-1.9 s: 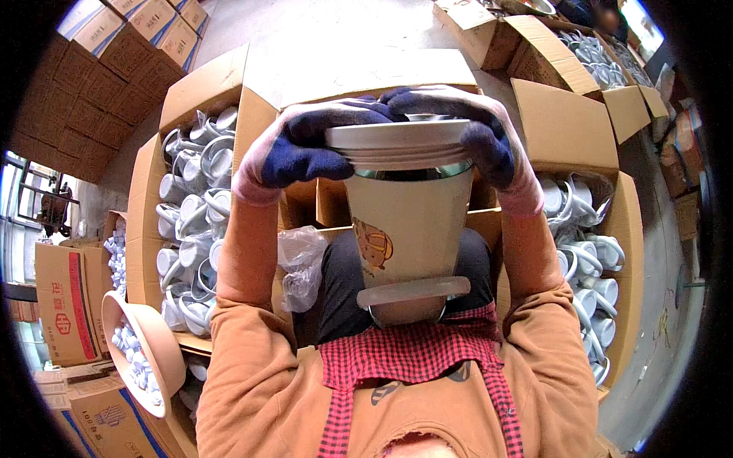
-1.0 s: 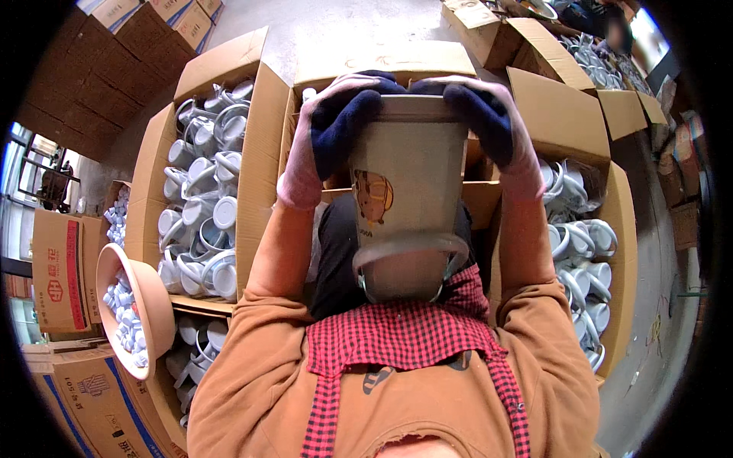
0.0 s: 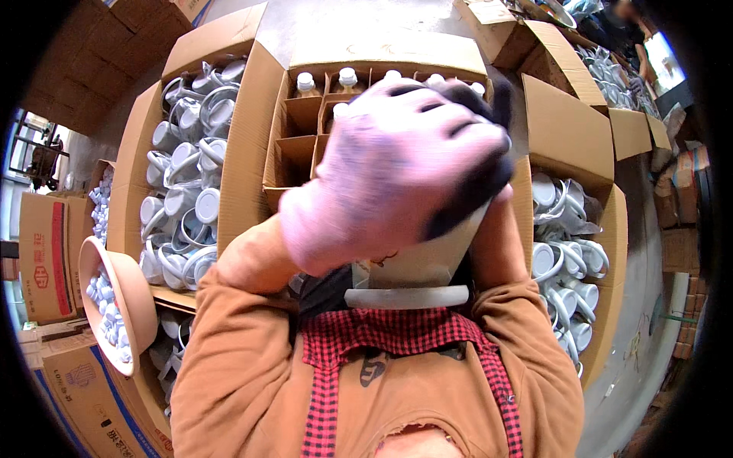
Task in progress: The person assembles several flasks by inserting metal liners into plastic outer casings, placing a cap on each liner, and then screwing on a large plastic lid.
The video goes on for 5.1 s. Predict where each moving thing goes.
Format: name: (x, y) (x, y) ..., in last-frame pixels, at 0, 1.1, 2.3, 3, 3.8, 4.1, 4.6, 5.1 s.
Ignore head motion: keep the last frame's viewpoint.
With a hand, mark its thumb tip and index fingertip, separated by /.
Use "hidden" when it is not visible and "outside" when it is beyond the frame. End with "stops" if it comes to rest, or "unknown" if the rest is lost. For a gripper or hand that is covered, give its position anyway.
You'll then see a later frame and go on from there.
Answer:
green flask with bear print: (418, 254) (432, 224) (456, 208) (435, 205) (435, 205) (435, 205) (391, 220) (420, 115)
grey screw-on lid: (481, 143) (445, 138) (488, 124) (457, 121) (457, 121) (457, 121) (368, 158) hidden
clear plastic bag: (292, 238) (292, 238) (266, 134) (255, 115) (423, 80) (432, 146) (377, 177) (381, 146)
left hand: (467, 168)/(469, 136) (424, 136)/(432, 114) (302, 235)/(292, 211) (267, 48)/(271, 30) (379, 67)/(384, 52) (385, 232)/(395, 207) (408, 223)/(415, 220) (355, 118)/(359, 109)
right hand: (541, 136)/(463, 115) (529, 111)/(486, 127) (512, 120)/(501, 105) outside/(395, 63) (486, 88)/(480, 83) (497, 221)/(500, 202) (401, 325)/(401, 300) (584, 82)/(570, 55)

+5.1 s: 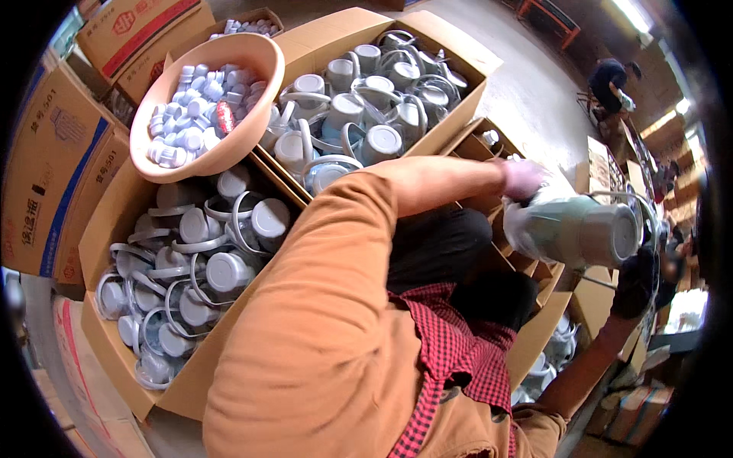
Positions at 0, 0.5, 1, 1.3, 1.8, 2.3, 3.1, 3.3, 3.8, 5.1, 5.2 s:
green flask with bear print: (569, 230) (556, 249) (565, 238) (594, 259) (604, 393) (577, 372) (573, 367) stops
clear plastic bag: (544, 227) (567, 250) (552, 235) (609, 257) (608, 370) (567, 371) hidden hidden hidden hidden hidden
beige flask with bear print: hidden hidden hidden hidden hidden (556, 394) (586, 369) (616, 379) (546, 278) (528, 239) (526, 244)
grey screw-on lid: hidden hidden hidden hidden hidden hidden hidden hidden (603, 217) (569, 208) (568, 210)
left hand: (542, 201)/(543, 198) (419, 41)/(424, 43) (376, 54)/(374, 50) (478, 161)/(479, 156) (595, 328)/(597, 327) (512, 370)/(521, 372) (534, 372)/(535, 368) (565, 355)/(566, 354) (548, 222)/(555, 237) (540, 145)/(560, 162) (553, 162)/(561, 177)
right hand: (640, 269)/(642, 256) (629, 280)/(633, 270) (619, 280)/(615, 269) (610, 279)/(610, 276) outside/(590, 457) (587, 389)/(591, 381) (604, 376)/(604, 373) (628, 415)/(625, 415) (546, 357)/(560, 349) (597, 226)/(575, 204) (595, 227)/(571, 206)

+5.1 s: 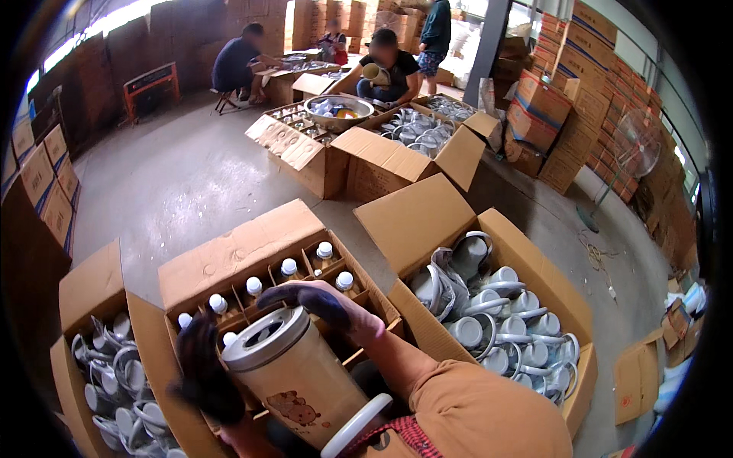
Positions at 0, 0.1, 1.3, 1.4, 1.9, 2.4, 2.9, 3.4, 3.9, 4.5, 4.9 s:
beige flask with bear print: (300, 384) (307, 384) (310, 380) (310, 380) (310, 380) (310, 380) (320, 390) (387, 433) (399, 457) (359, 414) (332, 390)
grey screw-on lid: (266, 337) (267, 338) (265, 286) (265, 285) (272, 309) (357, 255) (372, 312) (357, 322) (378, 394) (280, 271) (286, 319)
shiny silver flask liner: (187, 324) (187, 324) (195, 324) (195, 321) (150, 299) (273, 217) (294, 332) hidden hidden hidden (299, 346)
left hand: (171, 376)/(199, 324) (193, 366)/(222, 319) (206, 326)/(192, 313) (203, 326)/(190, 313) (83, 287)/(83, 289) (210, 236)/(207, 199) (279, 335)/(289, 320) (257, 326)/(290, 272) (399, 457)/(425, 430) (288, 357)/(235, 286) (255, 351)/(263, 301)
right hand: (303, 293)/(266, 299) (303, 298)/(268, 308) (285, 267)/(279, 270) (281, 268)/(276, 271) (282, 290)/(272, 291) (341, 212)/(321, 202) (384, 293)/(371, 267) (441, 254)/(400, 221) (405, 423)/(328, 348) (401, 234)/(356, 231) (331, 300)/(281, 282)

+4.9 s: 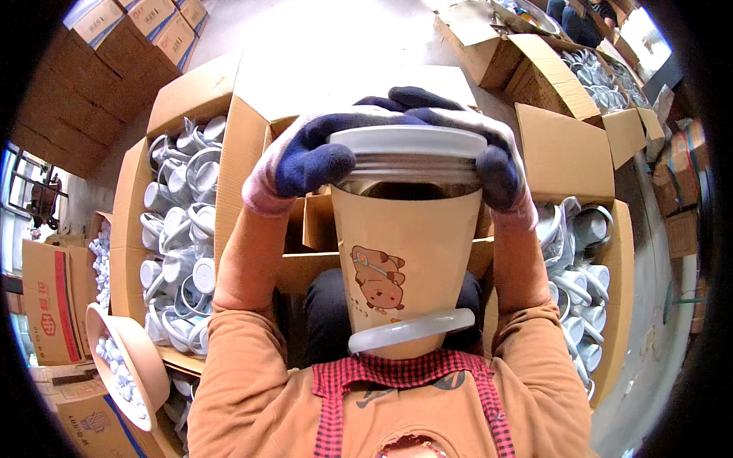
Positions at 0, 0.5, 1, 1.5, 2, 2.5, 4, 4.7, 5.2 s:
beige flask with bear print: (407, 263) (406, 267) (405, 296) (405, 303) (400, 291) (414, 285) (402, 288) (454, 361) (406, 259)
grey screw-on lid: (409, 151) (414, 174) (419, 199) (476, 179) (429, 203) (423, 199) (409, 216) (531, 348) (444, 173)
clear plastic bag: hidden hidden hidden hidden hidden hidden (557, 237) (557, 237) (564, 220)
left hand: (352, 169)/(388, 122) (356, 164)/(394, 156) (388, 191)/(399, 186) (448, 222)/(449, 193) (325, 199)/(359, 172) (350, 186)/(378, 177) (373, 196)/(406, 186) (481, 275)/(494, 271) (403, 236)/(415, 236)
right hand: (476, 154)/(422, 110) (497, 186)/(427, 138) (470, 179)/(425, 161) (528, 143)/(460, 158) (485, 128)/(422, 151) (497, 166)/(449, 172) (477, 174)/(433, 179) (556, 349)/(550, 304) (555, 231)/(559, 224)

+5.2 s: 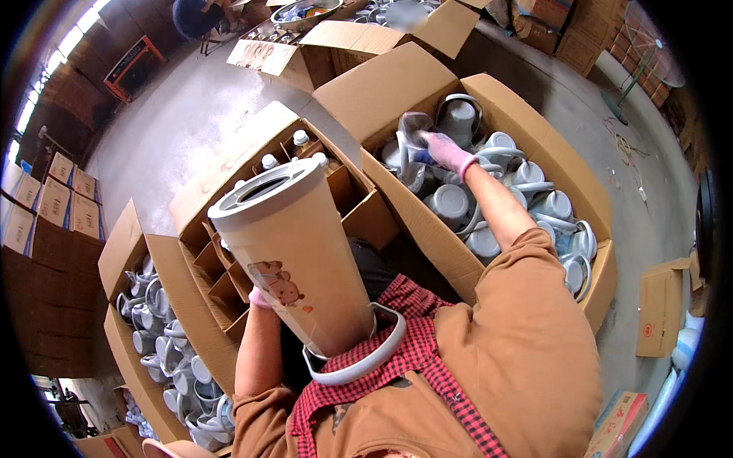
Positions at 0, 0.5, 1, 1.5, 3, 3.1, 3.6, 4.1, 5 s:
beige flask with bear print: (304, 263) (285, 272) (286, 270) (286, 270) (274, 238) (268, 240) (174, 269) (77, 382) (153, 386)
grey screw-on lid: (268, 190) (237, 204) (215, 209) (215, 209) hidden hidden hidden hidden hidden
clear plastic bag: (415, 135) (347, 152) (222, 154) (248, 257) (280, 241) (274, 244) (183, 302) (89, 413) (161, 389)
green flask with bear print: hidden hidden hidden hidden (166, 357) (164, 359) (126, 389) (213, 345) (221, 330)
clear plastic bag: hidden hidden hidden hidden hidden hidden (114, 420) (163, 398) (169, 374)
left hand: (278, 249)/(288, 243) (250, 202)/(256, 193) (184, 240)/(180, 230) (300, 341)/(305, 329) (148, 359)/(152, 362) (147, 359)/(151, 363) (141, 423)/(133, 419) (247, 411)/(227, 411) (257, 413)/(239, 414)
right hand: (414, 150)/(416, 141) (293, 188)/(283, 191) (302, 120)/(272, 122) (339, 290)/(323, 275) (305, 154)/(309, 144) (297, 156)/(304, 148) (150, 178)/(144, 162) (49, 333)/(48, 335) (140, 311)/(134, 310)

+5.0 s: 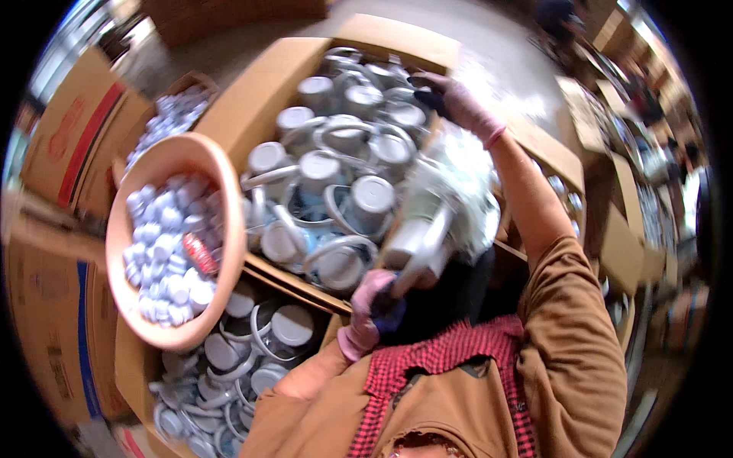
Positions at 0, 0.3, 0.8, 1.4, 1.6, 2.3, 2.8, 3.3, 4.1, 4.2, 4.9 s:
green flask with bear print: (441, 206) (472, 217) (552, 246) (535, 275) (546, 271) (542, 264) (551, 259) (542, 258) (535, 260) stops
clear plastic bag: (452, 183) (529, 202) (610, 251) (619, 224) (617, 201) (544, 236) (544, 236) hidden hidden hidden hidden
grey screw-on lid: hidden hidden (593, 201) (566, 224) (568, 220) (567, 214) (578, 216) (565, 217) (565, 168) (561, 166) (531, 185)
left hand: (403, 298)/(396, 281) (437, 353)/(455, 343) (525, 352)/(547, 347) (579, 187)/(585, 180) (589, 173)/(589, 155) (465, 226)/(463, 219) (599, 208)/(588, 198) (551, 165)/(563, 178) (557, 153)/(555, 148) (554, 148)/(553, 145) (526, 175)/(523, 174)
right hand: (425, 98)/(413, 87) (570, 189)/(556, 181) (603, 211)/(604, 191) (596, 231)/(581, 212) (587, 215)/(573, 211) (579, 209)/(571, 210) (596, 222)/(581, 206) (594, 218)/(580, 202) (594, 178)/(588, 167) (593, 174)/(591, 163) (562, 215)/(557, 212)

